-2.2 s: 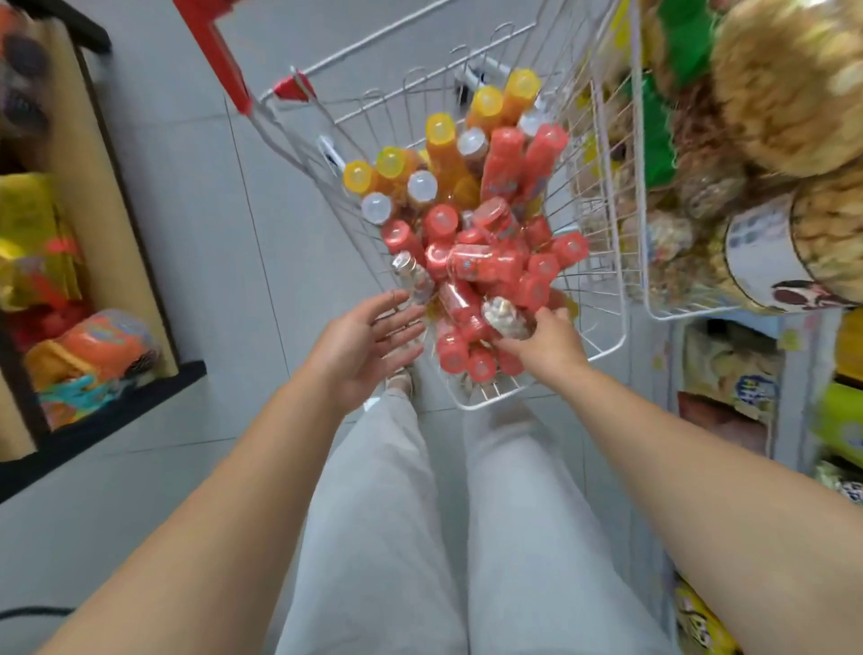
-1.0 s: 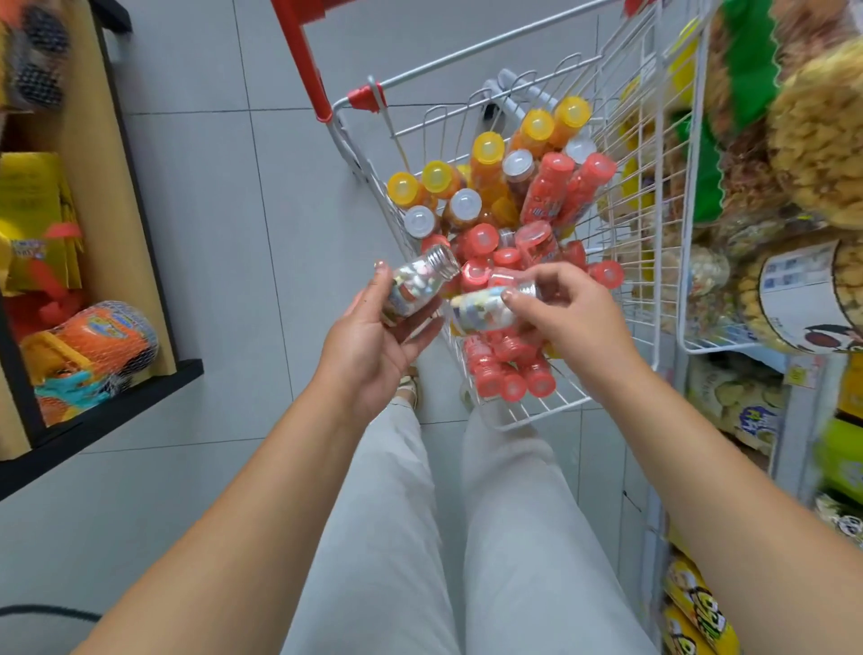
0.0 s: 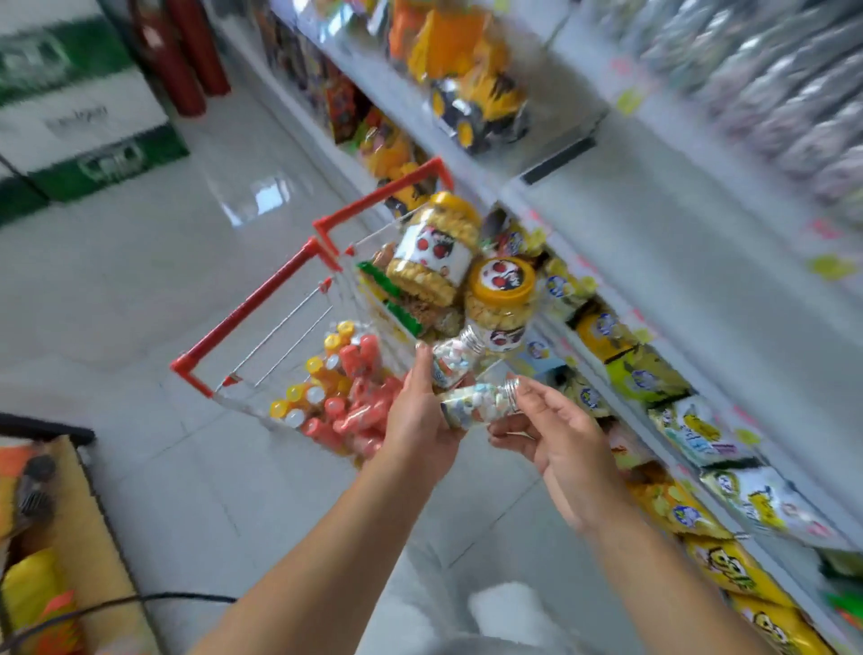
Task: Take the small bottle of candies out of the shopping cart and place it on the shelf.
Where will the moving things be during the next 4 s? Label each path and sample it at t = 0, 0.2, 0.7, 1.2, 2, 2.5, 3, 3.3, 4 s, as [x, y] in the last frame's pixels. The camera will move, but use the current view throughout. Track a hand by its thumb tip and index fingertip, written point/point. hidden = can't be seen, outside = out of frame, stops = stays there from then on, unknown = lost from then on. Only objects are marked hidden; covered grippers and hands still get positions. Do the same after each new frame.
silver-capped bottle of pastel candies: [456, 357] [611, 354] outside outside outside outside outside outside outside
silver-capped bottle of pastel candies: [479, 402] [658, 421] outside outside outside outside outside stops
left hand: [430, 344]/[457, 355] [580, 342]/[610, 355] outside outside outside outside outside outside outside
right hand: [518, 391]/[503, 380] [710, 413]/[689, 406] outside outside outside outside outside outside outside

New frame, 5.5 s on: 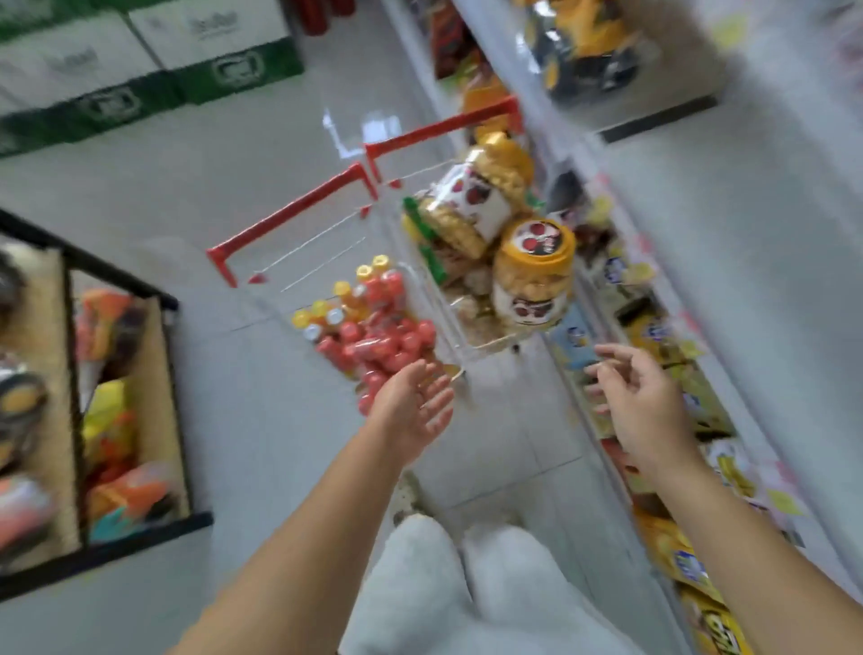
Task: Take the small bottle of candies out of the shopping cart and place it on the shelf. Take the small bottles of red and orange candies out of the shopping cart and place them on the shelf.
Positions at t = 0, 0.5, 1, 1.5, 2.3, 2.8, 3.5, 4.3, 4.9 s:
small bottle of red candies: hidden [332, 332] [357, 339] [334, 331] [330, 325] [334, 328] [357, 306] [840, 299] outside
small bottle of red candies: hidden [372, 323] [372, 323] [374, 326] [350, 362] [346, 365] [361, 351] [724, 357] outside
small bottle of red candies: hidden hidden hidden [384, 351] [384, 351] [392, 364] [407, 314] outside outside
small bottle of red candies: hidden hidden hidden hidden [388, 332] [402, 343] [406, 346] outside outside
left hand: [423, 364]/[435, 367] [281, 364]/[297, 367] [324, 343]/[334, 347] [328, 330]/[342, 340] [314, 318]/[349, 328] [316, 320]/[347, 333] [340, 285]/[380, 321] [761, 243]/[842, 336] outside
right hand: [593, 369]/[582, 356] [388, 356]/[389, 352] [376, 351]/[386, 334] [370, 318]/[380, 314] [390, 327]/[398, 331] [398, 337]/[412, 336] [414, 311]/[424, 306] outside outside

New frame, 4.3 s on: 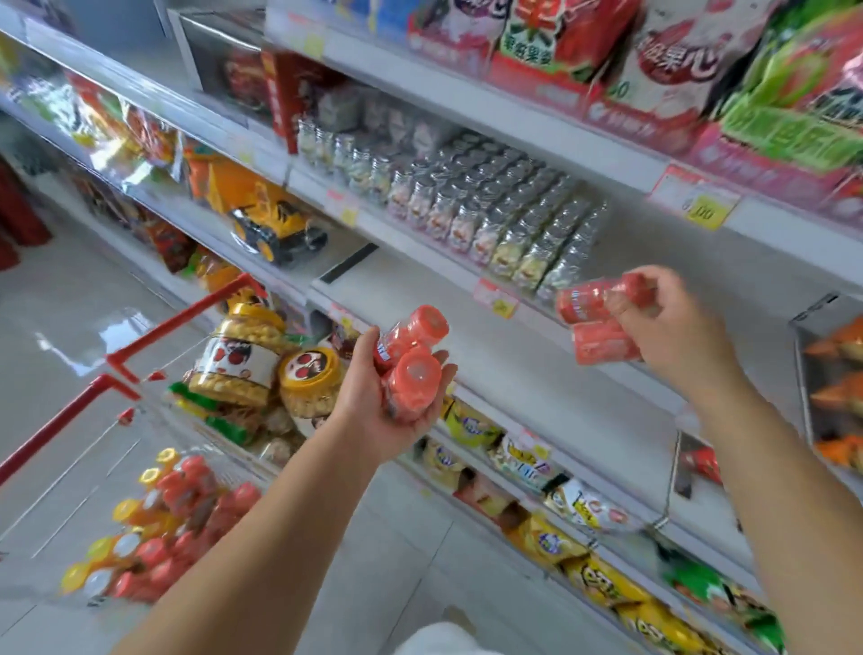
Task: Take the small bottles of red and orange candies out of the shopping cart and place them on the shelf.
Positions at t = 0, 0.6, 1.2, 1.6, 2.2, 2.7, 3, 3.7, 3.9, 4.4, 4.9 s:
small bottle of red candies: [409, 336] [509, 313] [530, 282] [549, 282] [543, 290] [554, 290] [551, 290] [555, 282] [565, 280] [557, 297] [549, 293]
small bottle of red candies: [411, 382] [499, 360] [514, 329] [533, 329] [527, 336] [537, 337] [534, 336] [544, 332] [565, 327] [700, 317] [669, 309]
small bottle of red candies: [610, 340] [626, 314] [651, 320] [650, 312] [634, 311] [629, 310] [628, 301] stops
left hand: [389, 322]/[440, 348] [481, 308]/[523, 332] [504, 281]/[547, 314] [527, 280]/[560, 309] [519, 291]/[557, 321] [531, 292]/[568, 322] [525, 290]/[562, 320] [531, 281]/[557, 310] [536, 279]/[573, 307] [527, 292]/[555, 318] [520, 290]/[549, 315]
right hand: [607, 297]/[619, 279] [587, 295]/[598, 275] [643, 289]/[653, 299] [651, 280]/[651, 302] [641, 289]/[634, 290] [634, 287]/[627, 289] [636, 265]/[633, 270] [659, 261]/[644, 269] [588, 299]/[593, 295] [694, 330]/[696, 301] [676, 291]/[671, 290]

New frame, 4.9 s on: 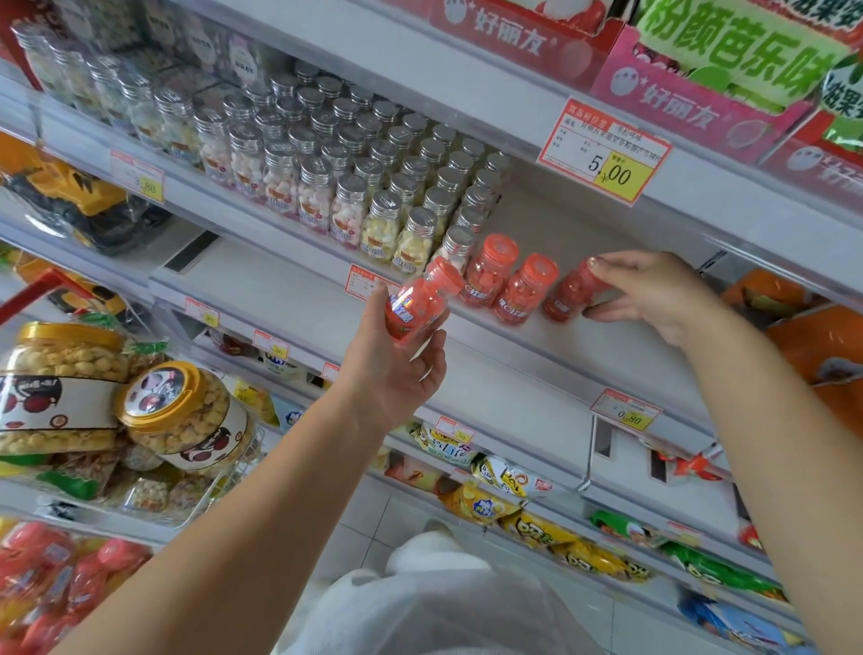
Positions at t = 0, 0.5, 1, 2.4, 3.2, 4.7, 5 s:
small bottle of red candies: [422, 297] [420, 306] [439, 301] [538, 249] hidden hidden hidden
small bottle of red candies: [577, 288] [507, 228] stops
small bottle of red candies: hidden hidden hidden hidden hidden outside [26, 642]
left hand: [391, 286]/[436, 311] [390, 293]/[432, 317] [412, 282]/[448, 304] [440, 305]/[462, 313] [132, 543]/[158, 534] outside outside
right hand: [584, 264]/[578, 261] [503, 216]/[498, 213] [511, 219]/[507, 223] [541, 232]/[537, 230] [263, 480]/[247, 469] [9, 626]/[16, 636] [34, 652]/[25, 634]

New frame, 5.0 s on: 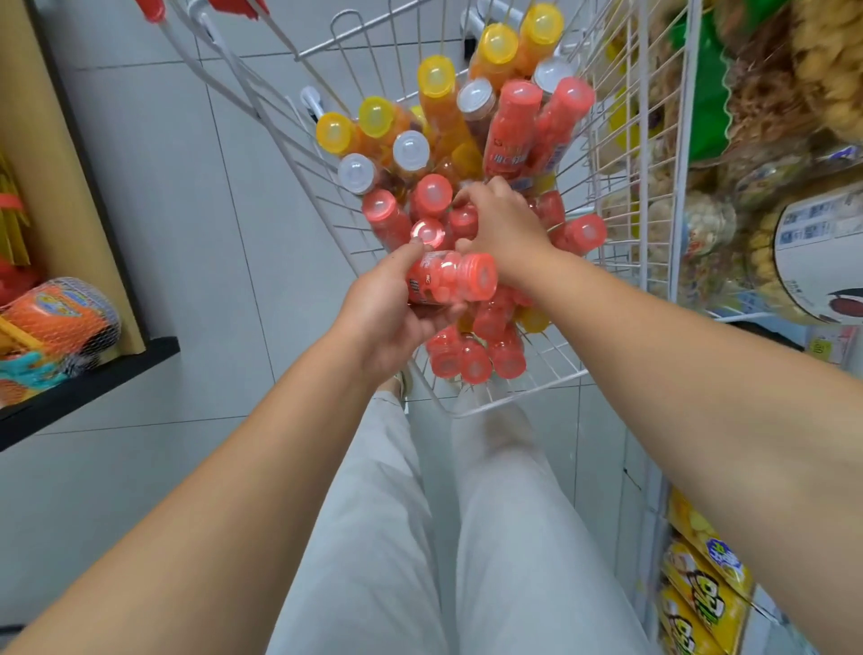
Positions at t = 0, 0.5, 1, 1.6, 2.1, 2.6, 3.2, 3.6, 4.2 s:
small bottle of red candies: [452, 277] [429, 271] [450, 304] [415, 279] [445, 314] hidden hidden hidden hidden
small bottle of red candies: [462, 223] [482, 217] [507, 210] [461, 188] [496, 194] hidden hidden hidden hidden
small bottle of red candies: hidden hidden [530, 289] [574, 317] [623, 349] hidden hidden hidden hidden
left hand: [427, 243]/[446, 254] [403, 246]/[439, 253] [487, 228]/[505, 228] [444, 202]/[448, 215] [472, 211]/[512, 246] unknown
right hand: [458, 240]/[458, 204] [446, 243]/[449, 229] [505, 209]/[507, 189] [542, 299]/[513, 268] [599, 266]/[611, 218] unknown

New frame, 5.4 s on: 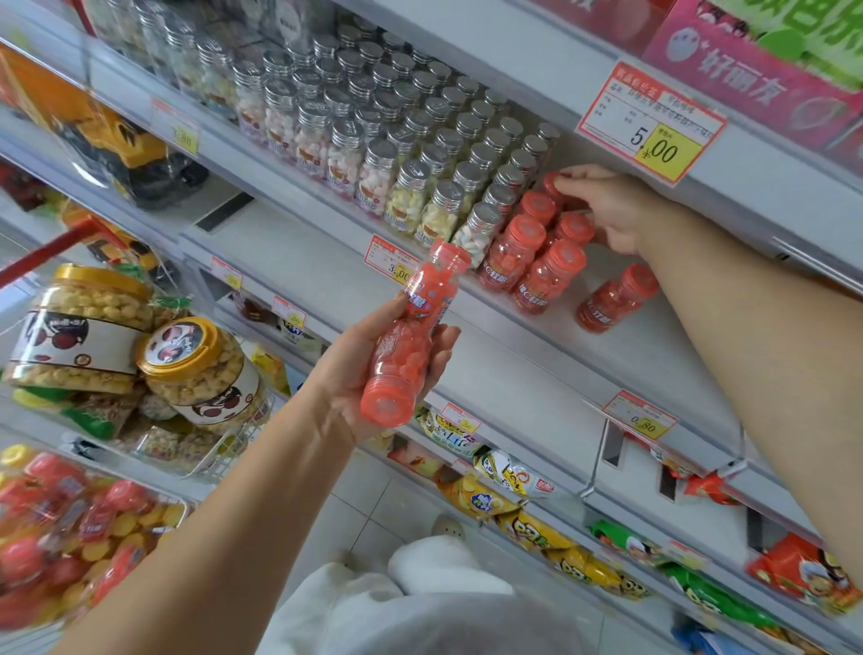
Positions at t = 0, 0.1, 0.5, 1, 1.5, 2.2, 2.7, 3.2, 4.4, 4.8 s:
small bottle of red candies: [396, 371] [396, 374] [415, 368] [424, 358] [427, 362] [471, 381] [458, 364] [449, 355] [509, 310] [634, 280]
small bottle of red candies: [436, 282] [436, 283] [460, 280] [472, 271] [474, 274] [625, 299] [613, 290] [611, 215] [558, 162] [558, 162]
small bottle of red candies: [616, 298] [616, 298] [616, 298] [605, 244] [583, 206] stops
left hand: [418, 299]/[453, 330] [420, 300]/[453, 333] [443, 296]/[473, 327] [451, 285]/[480, 317] [456, 289]/[485, 321] [518, 320]/[537, 348] [500, 307]/[506, 318] [480, 295]/[489, 303] [474, 291]/[521, 324] [511, 293]/[525, 315]
right hand: [550, 183]/[549, 183] [548, 181]/[545, 180] [612, 191]/[605, 192] [613, 214]/[594, 230] [618, 192]/[607, 215] [643, 261]/[651, 249] [638, 254]/[632, 261] [615, 183]/[607, 199] [533, 274]/[521, 253] [630, 275]/[642, 243]

